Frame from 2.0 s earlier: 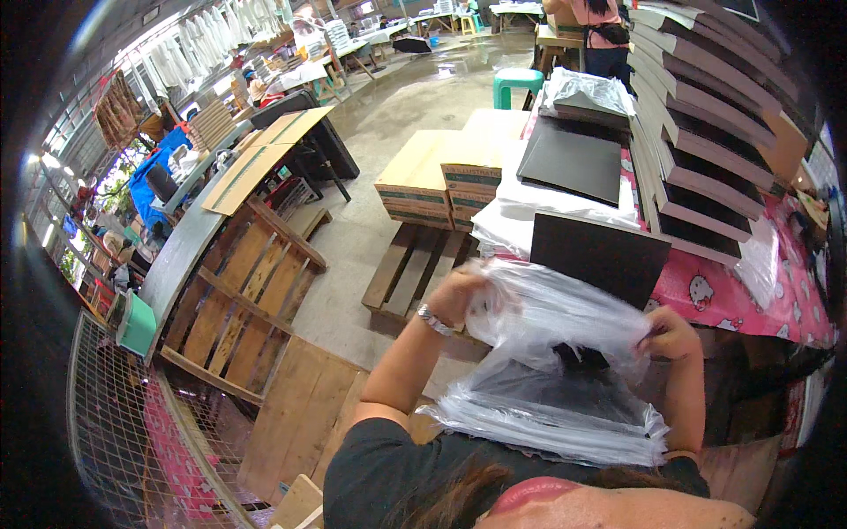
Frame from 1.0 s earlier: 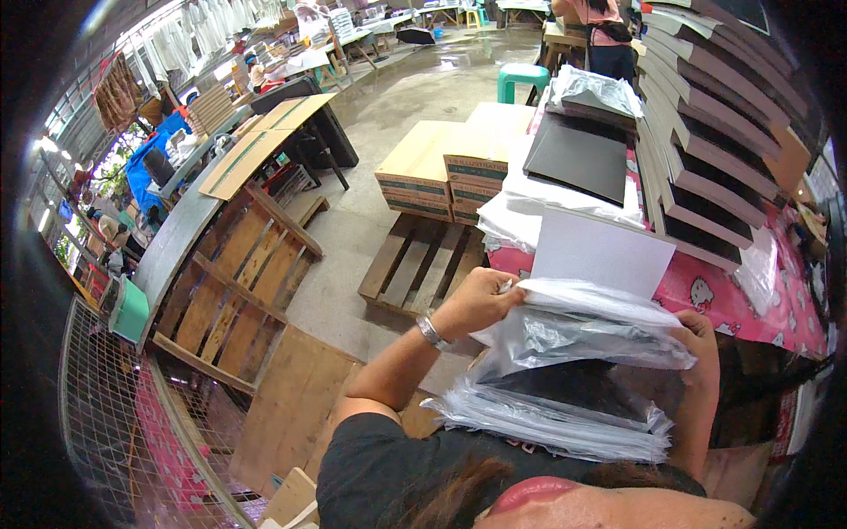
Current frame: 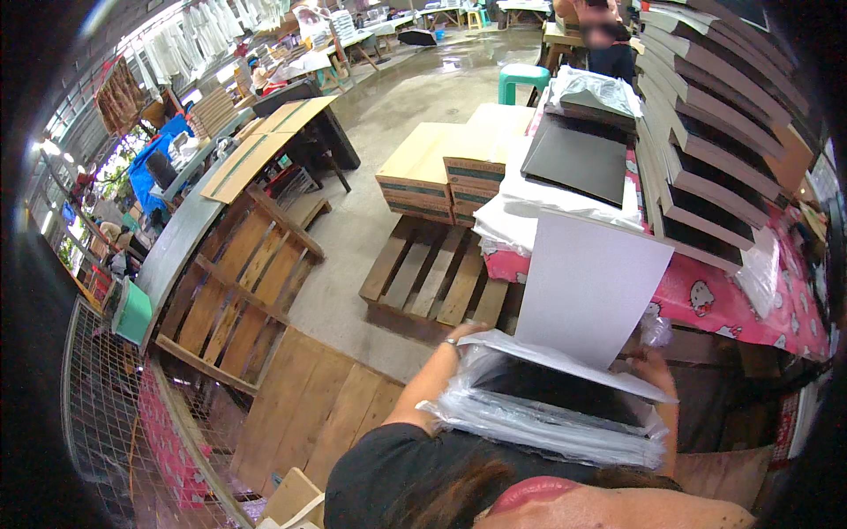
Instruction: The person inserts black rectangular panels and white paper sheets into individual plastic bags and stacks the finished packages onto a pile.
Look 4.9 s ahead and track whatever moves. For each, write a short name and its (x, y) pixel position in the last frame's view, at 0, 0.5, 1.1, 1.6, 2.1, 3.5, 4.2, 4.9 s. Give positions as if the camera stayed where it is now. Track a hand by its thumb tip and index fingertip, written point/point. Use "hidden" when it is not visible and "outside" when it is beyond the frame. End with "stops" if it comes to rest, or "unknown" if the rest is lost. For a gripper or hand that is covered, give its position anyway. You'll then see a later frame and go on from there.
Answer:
black and white panel: (562, 370) (577, 390) (577, 390) (577, 390) (577, 390) (577, 390) (577, 390) hidden
black and white panel: (589, 288) (589, 288) (589, 288) (589, 288) (589, 288) (605, 316) (587, 351) (568, 385)
clear plastic bag: (562, 368) (577, 390) (577, 390) (577, 390) (577, 390) (577, 390) (577, 390) hidden
clear plastic bag: hidden (552, 299) (580, 280) (561, 332) (619, 336) (613, 326) (588, 353) (568, 386)
left hand: (486, 325)/(489, 326) (579, 319)/(594, 303) (594, 300)/(591, 274) (541, 273)/(555, 283) (549, 364)/(562, 338) (551, 307)/(554, 274) (542, 321)/(541, 329) (485, 268)/(485, 260)
right hand: (628, 359)/(629, 351) (582, 333)/(594, 281) (605, 277)/(606, 282) (588, 372)/(585, 372) (690, 303)/(689, 291) (673, 339)/(679, 313) (651, 379)/(648, 362) (609, 406)/(592, 388)

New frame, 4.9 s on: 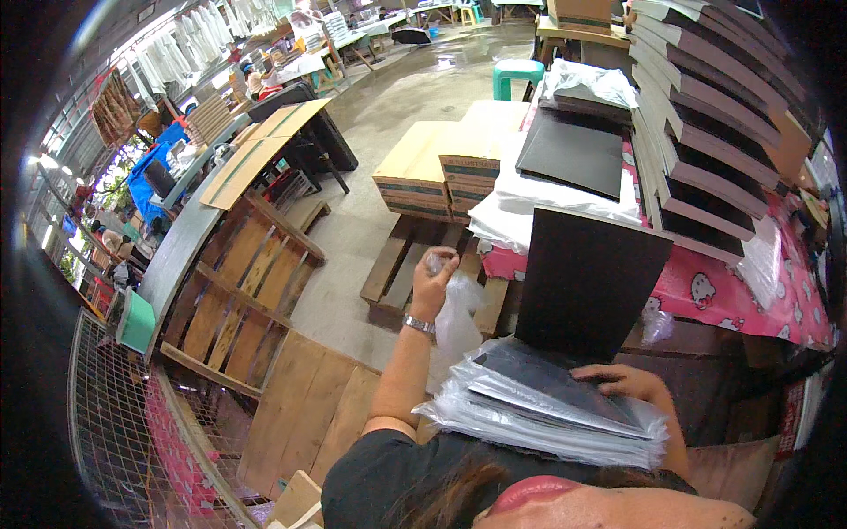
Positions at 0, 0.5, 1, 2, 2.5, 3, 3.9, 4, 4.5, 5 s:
black and white panel: (589, 284) (589, 284) (589, 284) (589, 284) (589, 284) (589, 284) (589, 284) (590, 291) (594, 302) (592, 336)
clear plastic bag: (454, 311) (543, 305) (558, 296) (579, 290) (559, 315) (580, 337) (576, 305) (583, 273) (591, 301) (594, 321)
left hand: (456, 265)/(454, 257) (565, 290)/(574, 249) (570, 292)/(573, 260) (578, 278)/(574, 273) (554, 269)/(558, 270) (527, 353)/(535, 339) (486, 307)/(521, 296) (500, 264)/(528, 244) (524, 303)/(514, 249) (517, 315)/(522, 278)
right hand: (602, 393)/(582, 375) (606, 286)/(624, 228) (593, 281)/(593, 270) (608, 268)/(606, 278) (585, 310)/(584, 311) (679, 275)/(679, 264) (682, 299)/(677, 269) (680, 286)/(683, 253) (665, 316)/(670, 272) (665, 321)/(662, 310)

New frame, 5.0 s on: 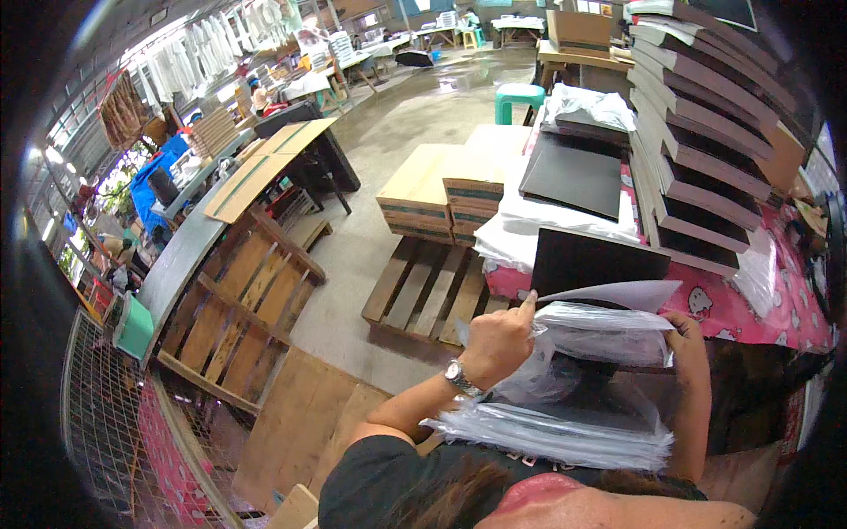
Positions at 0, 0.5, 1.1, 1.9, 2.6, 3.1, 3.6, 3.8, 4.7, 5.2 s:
black and white panel: (596, 350) (593, 361) (572, 376) (554, 378) (563, 402) stops
clear plastic bag: (600, 335) (593, 342) (574, 370) (554, 379) (563, 402) stops
clear plastic bag: hidden hidden hidden (452, 327) (573, 325) (562, 333) (574, 336) (578, 329) (582, 354) (578, 342)
left hand: (525, 331)/(530, 296) (524, 331)/(520, 304) (505, 342)/(511, 343) (392, 304)/(405, 300) (569, 317)/(582, 280) (573, 320)/(574, 275) (578, 313)/(576, 256) (570, 315)/(570, 261) (543, 319)/(552, 324) (509, 319)/(529, 305)
right hand: (666, 335)/(662, 325) (654, 353)/(658, 312) (633, 379)/(626, 361) (623, 395)/(592, 382) (602, 312)/(610, 301) (593, 307)/(600, 304) (596, 307)/(594, 286) (604, 281)/(601, 268) (642, 333)/(633, 330) (626, 341)/(621, 341)

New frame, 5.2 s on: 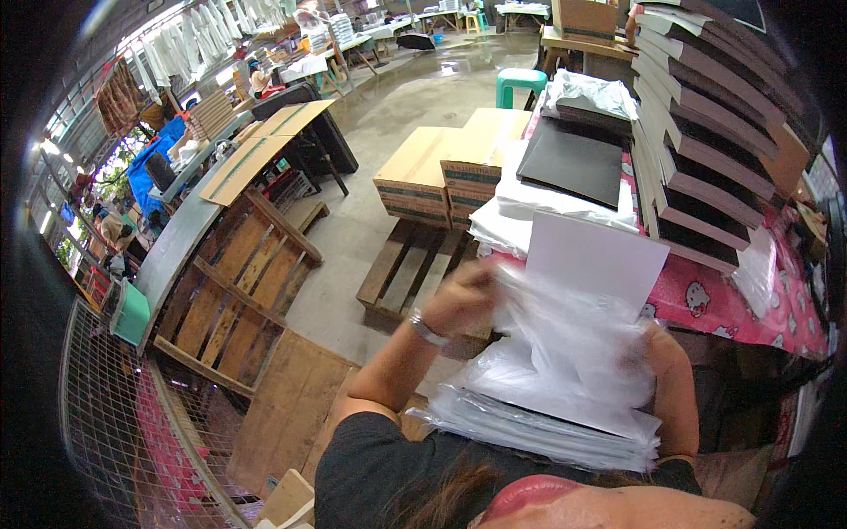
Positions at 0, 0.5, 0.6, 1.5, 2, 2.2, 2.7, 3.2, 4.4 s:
black and white panel: (593, 268) (593, 268) (593, 268) (579, 337) (539, 387) stops
clear plastic bag: (572, 331) (569, 326) (595, 336) (577, 338) (539, 387) stops
bunch of clear plastic bags: hidden hidden hidden hidden (497, 222) (497, 222) (509, 206) (654, 176) (575, 284)
left hand: (500, 305)/(521, 292) (490, 311)/(508, 309) (491, 349)/(503, 347) (499, 301)/(502, 307) (487, 331)/(486, 331) (480, 243)/(480, 236) (527, 169)/(525, 170) (618, 168)/(602, 158) (595, 251)/(593, 240)
right hand: (622, 332)/(616, 331) (649, 337)/(647, 326) (669, 317)/(667, 296) (669, 354)/(665, 329) (608, 376)/(610, 364) (626, 383)/(614, 375) (626, 392)/(615, 377) (640, 248)/(695, 191) (638, 249)/(637, 253)

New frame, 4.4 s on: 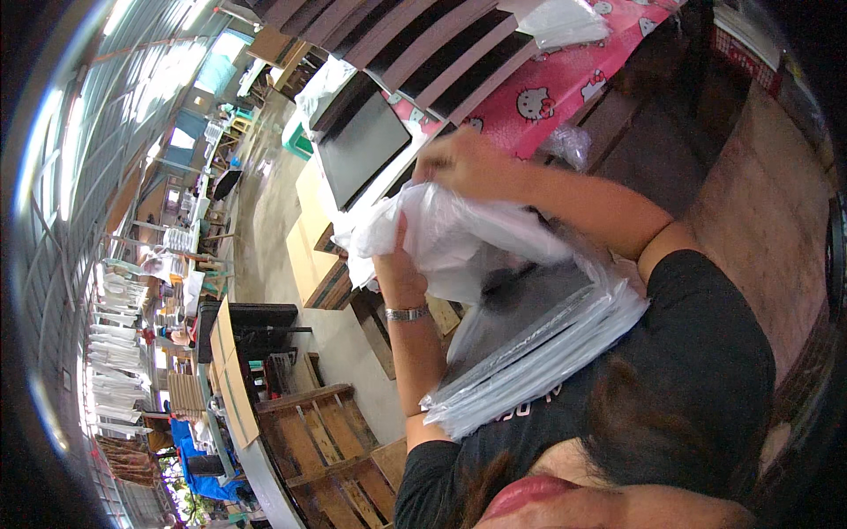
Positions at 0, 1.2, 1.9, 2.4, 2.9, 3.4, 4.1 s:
black and white panel: (452, 234) (452, 234) (452, 234) (452, 234) (452, 234) (452, 234) (467, 251)
clear plastic bag: hidden (459, 231) (455, 225) (464, 268) (453, 285) (468, 255) (449, 236)
bunch of clear plastic bags: (430, 238) (426, 241) (421, 236) (397, 323) (383, 322) (442, 334) (426, 307)
left hand: (401, 211)/(398, 203) (400, 223)/(393, 212) (385, 215)/(383, 211) (367, 330)/(391, 311) (400, 315)/(417, 303) (419, 312)/(432, 302) (381, 297)/(372, 287)
right hand: (418, 171)/(428, 169) (421, 186)/(426, 185) (410, 166)/(419, 162) (459, 207)/(469, 214) (475, 202)/(479, 208) (489, 157)/(462, 154) (493, 175)/(480, 170)

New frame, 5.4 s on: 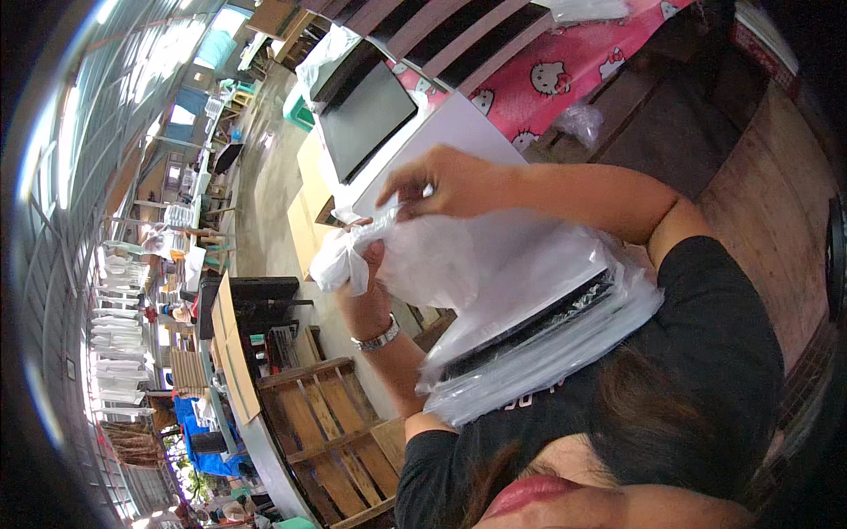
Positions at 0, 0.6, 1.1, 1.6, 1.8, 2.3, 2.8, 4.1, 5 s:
black and white panel: (450, 145) (450, 145) (450, 145) (450, 145) (450, 145) (450, 145) (479, 198) (501, 286) (513, 292)
clear plastic bag: hidden (461, 246) (450, 240) (435, 293) (468, 227) (432, 266) (431, 187) (500, 286) (513, 292)
bunch of clear plastic bags: (390, 254) (407, 256) (396, 255) (370, 300) (416, 307) (364, 323) (412, 277) (404, 320) (402, 253)
left hand: (377, 246)/(357, 224) (382, 224)/(377, 208) (381, 229)/(365, 220) (347, 287)/(351, 274) (376, 300)/(394, 292) (373, 302)/(387, 291) (362, 264)/(363, 246) (360, 310)/(371, 306) (390, 232)/(380, 219)
right hand: (404, 240)/(380, 203) (392, 191)/(375, 169) (394, 184)/(406, 181) (482, 297)/(478, 301) (478, 143)/(484, 173) (502, 224)/(497, 223) (489, 129)/(455, 109) (536, 258)/(519, 270) (393, 211)/(399, 200)

